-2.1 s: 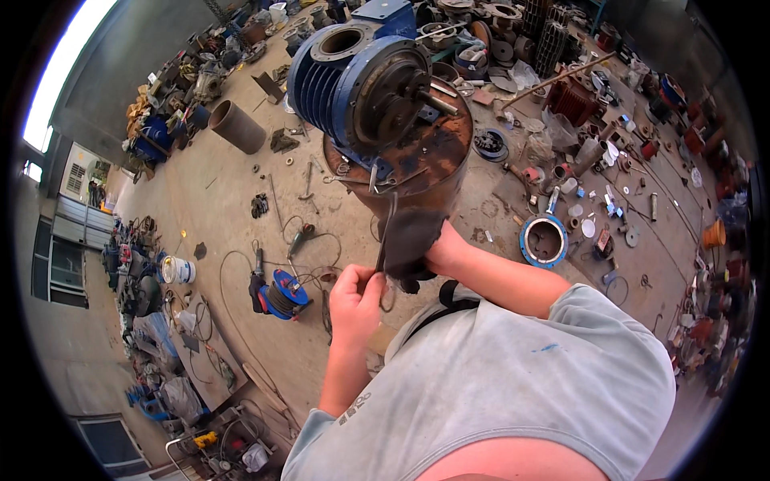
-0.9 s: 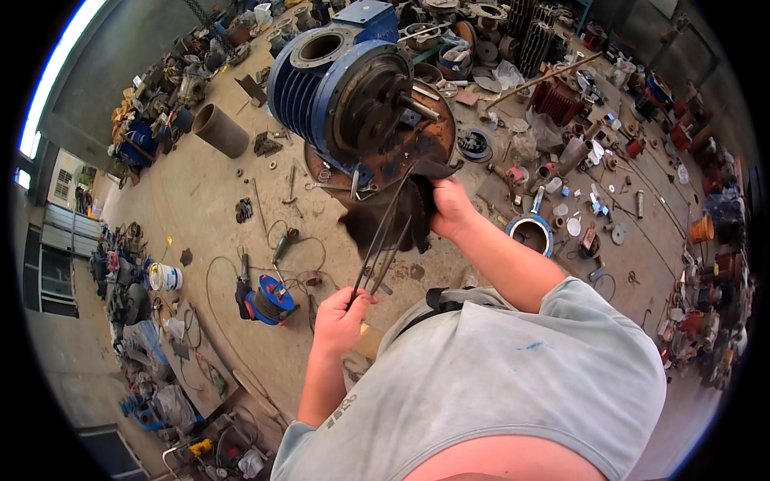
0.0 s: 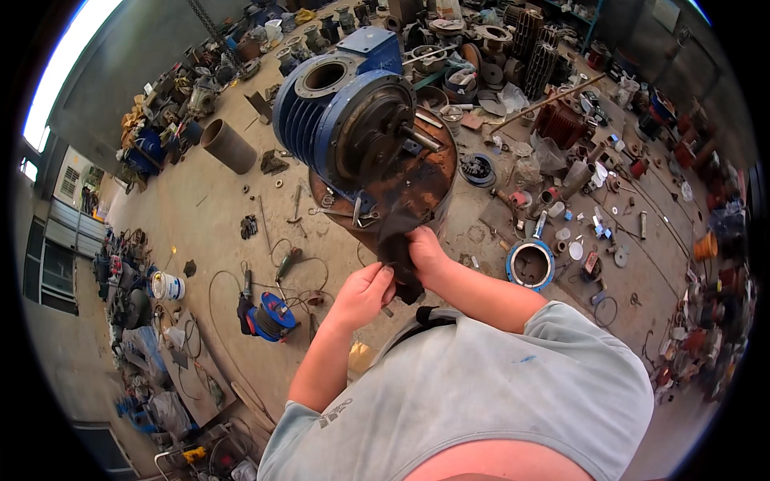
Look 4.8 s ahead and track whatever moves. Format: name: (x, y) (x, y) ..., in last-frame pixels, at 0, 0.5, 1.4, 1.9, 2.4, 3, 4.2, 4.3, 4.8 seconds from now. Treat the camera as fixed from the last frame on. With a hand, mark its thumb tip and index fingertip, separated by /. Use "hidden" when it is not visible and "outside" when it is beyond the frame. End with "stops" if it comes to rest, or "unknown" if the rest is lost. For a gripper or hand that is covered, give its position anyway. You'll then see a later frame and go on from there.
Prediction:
dark cloth rag: (399, 240) (411, 218) (412, 215) (414, 231) (409, 244) (417, 259) (581, 322) (565, 309) (558, 301)
black rubber O-ring: (392, 259) (385, 242) (395, 263) (399, 266) (414, 262) (464, 261) (487, 238) (491, 230) (463, 228)
black rubber O-ring: (392, 259) (390, 248) (399, 267) (401, 269) (414, 262) (464, 261) (487, 238) (491, 230) (462, 227)
left hand: (389, 267)/(394, 285) (362, 315)/(362, 315) (376, 295)/(384, 308) (375, 307)/(373, 327) (407, 254)/(420, 272) (458, 270)/(460, 280) (457, 219)/(467, 232) (458, 214)/(471, 226) (420, 222)/(435, 235)
right hand: (398, 223)/(386, 232) (430, 177)/(412, 179) (421, 197)/(409, 199) (433, 209)/(424, 207) (423, 222)/(414, 223) (491, 217)/(482, 218) (605, 300)/(598, 313) (589, 306)/(583, 322) (518, 254)/(513, 259)

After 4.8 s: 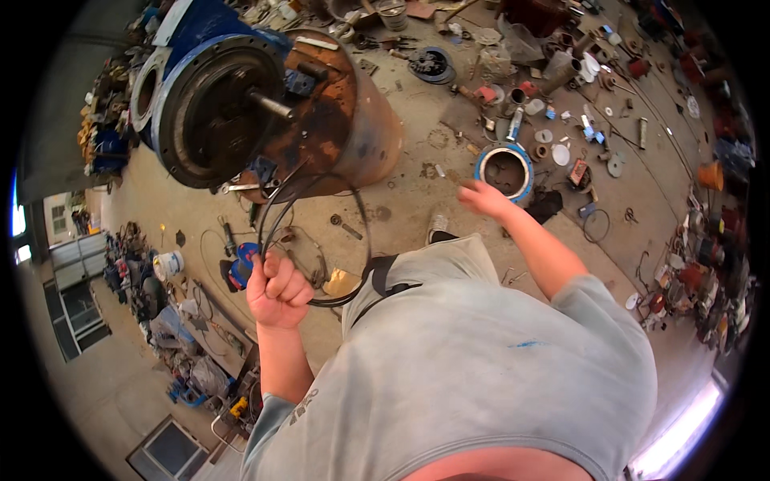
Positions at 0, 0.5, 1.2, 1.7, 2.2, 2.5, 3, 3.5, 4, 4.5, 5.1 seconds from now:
black rubber O-ring: (315, 239) (311, 245) (282, 240) (255, 223) (259, 155) (240, 129) (233, 126) (238, 125) (237, 129) (221, 117) (219, 116)
black rubber O-ring: (313, 239) (311, 245) (276, 256) (220, 301) (223, 218) (221, 196) (218, 195) (225, 194) (231, 199) (229, 212) (239, 253)
left hand: (255, 254)/(268, 274) (238, 285)/(254, 280) (230, 292)/(240, 274) (222, 272)/(222, 261) (222, 205)/(220, 200) (216, 180)/(212, 177) (213, 177)/(209, 176) (211, 176)/(210, 175) (213, 181)/(207, 177) (201, 209)/(195, 199) (207, 257)/(202, 245)
right hand: (458, 195)/(456, 196) (363, 191)/(354, 200) (330, 159)/(326, 157) (290, 142)/(293, 140) (298, 92)/(298, 87) (277, 67)/(277, 62) (262, 66)/(262, 60) (271, 70)/(265, 65) (283, 94)/(272, 83) (276, 105)/(268, 93) (262, 136)/(256, 126)

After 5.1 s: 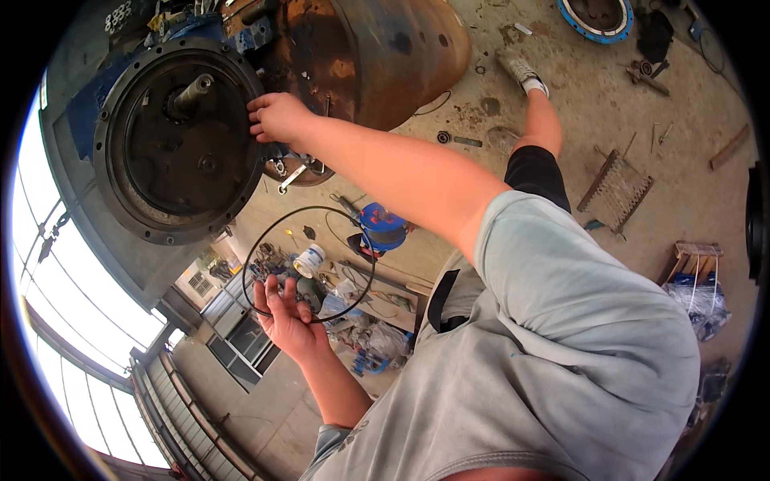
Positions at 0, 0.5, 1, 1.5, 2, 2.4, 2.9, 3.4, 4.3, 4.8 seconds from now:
black rubber O-ring: (192, 138) (201, 132) (220, 122) (242, 105) (283, 296) (376, 267) (294, 26) (263, 29) (286, 44) (337, 53)
black rubber O-ring: (309, 265) (320, 270) (329, 272) (334, 277) (269, 315) (231, 336) (215, 151) (196, 137) (215, 132) (204, 139)
left hand: (269, 295)/(259, 282) (293, 296)/(285, 285) (306, 284)/(304, 271) (313, 289)/(310, 276) (267, 327)/(262, 310) (207, 343)/(199, 326) (206, 219)/(201, 210) (201, 214)/(196, 213) (224, 216)/(222, 216) (226, 214)/(212, 215)
right hand: (257, 114)/(247, 109) (257, 107)/(253, 102) (264, 101)/(265, 95) (278, 79)/(278, 69) (163, 216)/(150, 210) (269, 222)/(273, 210) (206, 25)/(213, 16) (191, 43)/(192, 39) (215, 58)/(206, 62) (242, 70)/(227, 68)

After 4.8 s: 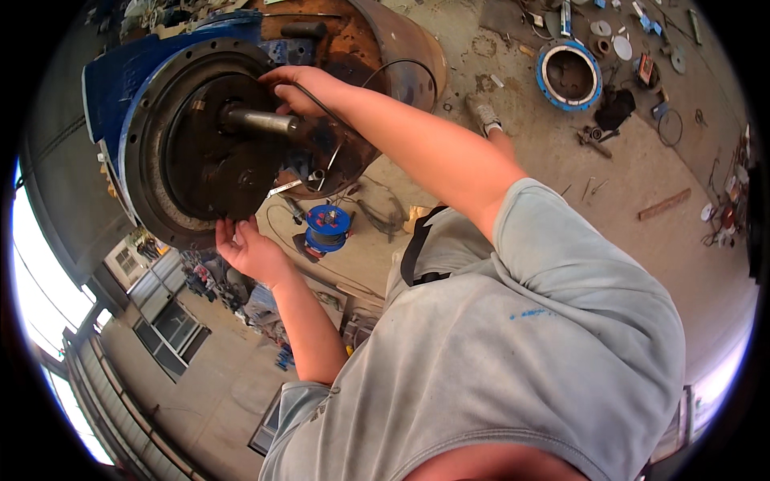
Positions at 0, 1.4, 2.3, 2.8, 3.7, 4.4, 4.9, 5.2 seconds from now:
black rubber O-ring: (367, 102) (386, 258) (450, 101) (492, 121) (487, 132) (459, 158) (397, 309) (399, 359)
black rubber O-ring: (229, 147) (386, 258) (450, 101) (492, 121) (487, 132) (459, 158) (397, 309) (399, 359)
dusty black rubber O-ring: hidden hidden hidden hidden outside (659, 118) (460, 241) (417, 298)
left hand: (241, 221)/(222, 219) (344, 265)/(336, 253) (460, 98)/(472, 104) (477, 139)/(480, 148) (485, 153)/(490, 157) (439, 146)/(458, 136) (323, 315)/(343, 286) (321, 399)/(342, 389)
right hand: (279, 90)/(262, 80) (392, 280)/(384, 286) (509, 75)/(510, 88) outside outside unknown

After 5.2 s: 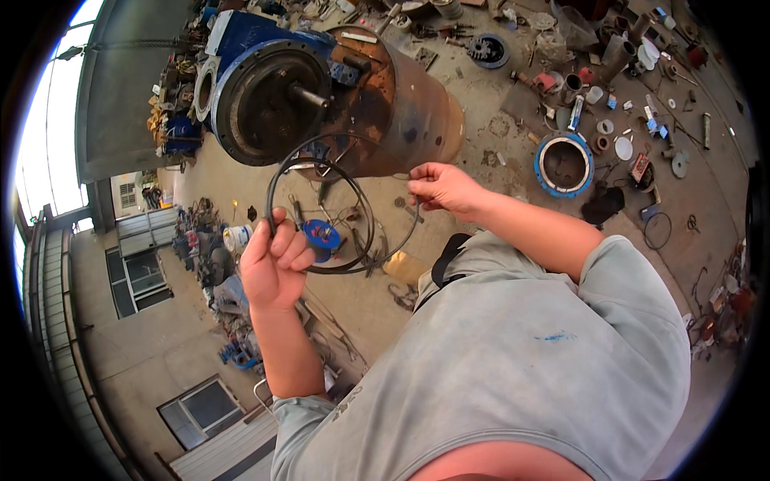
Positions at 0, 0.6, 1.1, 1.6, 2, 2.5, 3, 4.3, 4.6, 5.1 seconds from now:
black rubber O-ring: (320, 216) (318, 269) (317, 272) (320, 241) (300, 276) (367, 332) (321, 316) (515, 165) (543, 167) (557, 177)
black rubber O-ring: (320, 216) (318, 269) (317, 272) (320, 241) (300, 276) (367, 332) (321, 316) (515, 165) (543, 167) (557, 177)
dusty black rubber O-ring: (349, 202) (319, 272) (318, 277) (327, 226) (298, 178) (281, 125) (259, 140) (518, 83) (538, 107) (554, 127)
left hand: (262, 220)/(280, 210) (241, 284)/(258, 284) (241, 290)/(259, 288) (272, 273)/(281, 259) (272, 298)/(265, 276) (284, 211)/(280, 197) (257, 203)/(258, 191) (488, 71)/(498, 71) (536, 97)/(540, 99) (554, 119)/(556, 120)
right hand: (411, 183)/(409, 180) (375, 249)/(379, 243) (376, 251)/(378, 245) (380, 178)/(386, 176) (310, 118)/(313, 108) (260, 75)/(267, 70) (258, 58)/(261, 57) (583, 243)/(581, 249) (578, 218)/(585, 217) (599, 217)/(600, 221)

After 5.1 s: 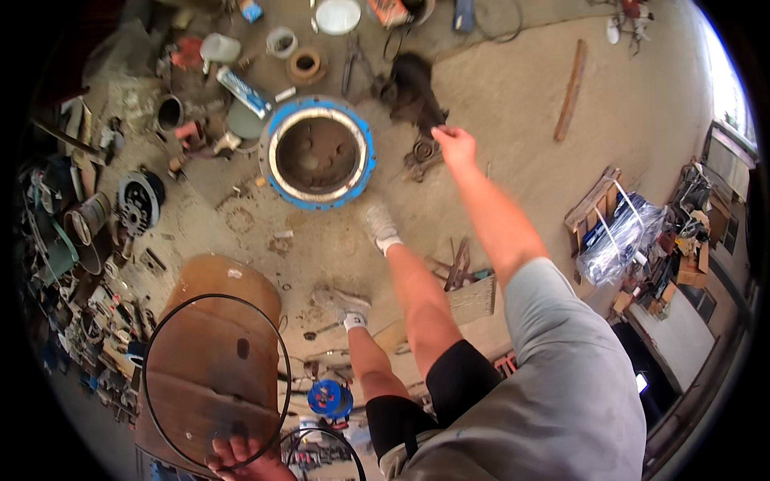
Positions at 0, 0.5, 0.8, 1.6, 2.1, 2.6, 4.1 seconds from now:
dark cloth rag: (415, 93) (573, 278) (618, 452) outside outside outside hidden
black rubber O-ring: (322, 455) outside outside outside outside outside outside
black rubber O-ring: (322, 455) outside outside outside outside outside outside
dusty black rubber O-ring: (217, 381) outside outside hidden hidden outside hidden
left hand: (215, 470)/(214, 463) outside outside unknown
right hand: (434, 131)/(441, 127) (627, 290)/(616, 274) unknown

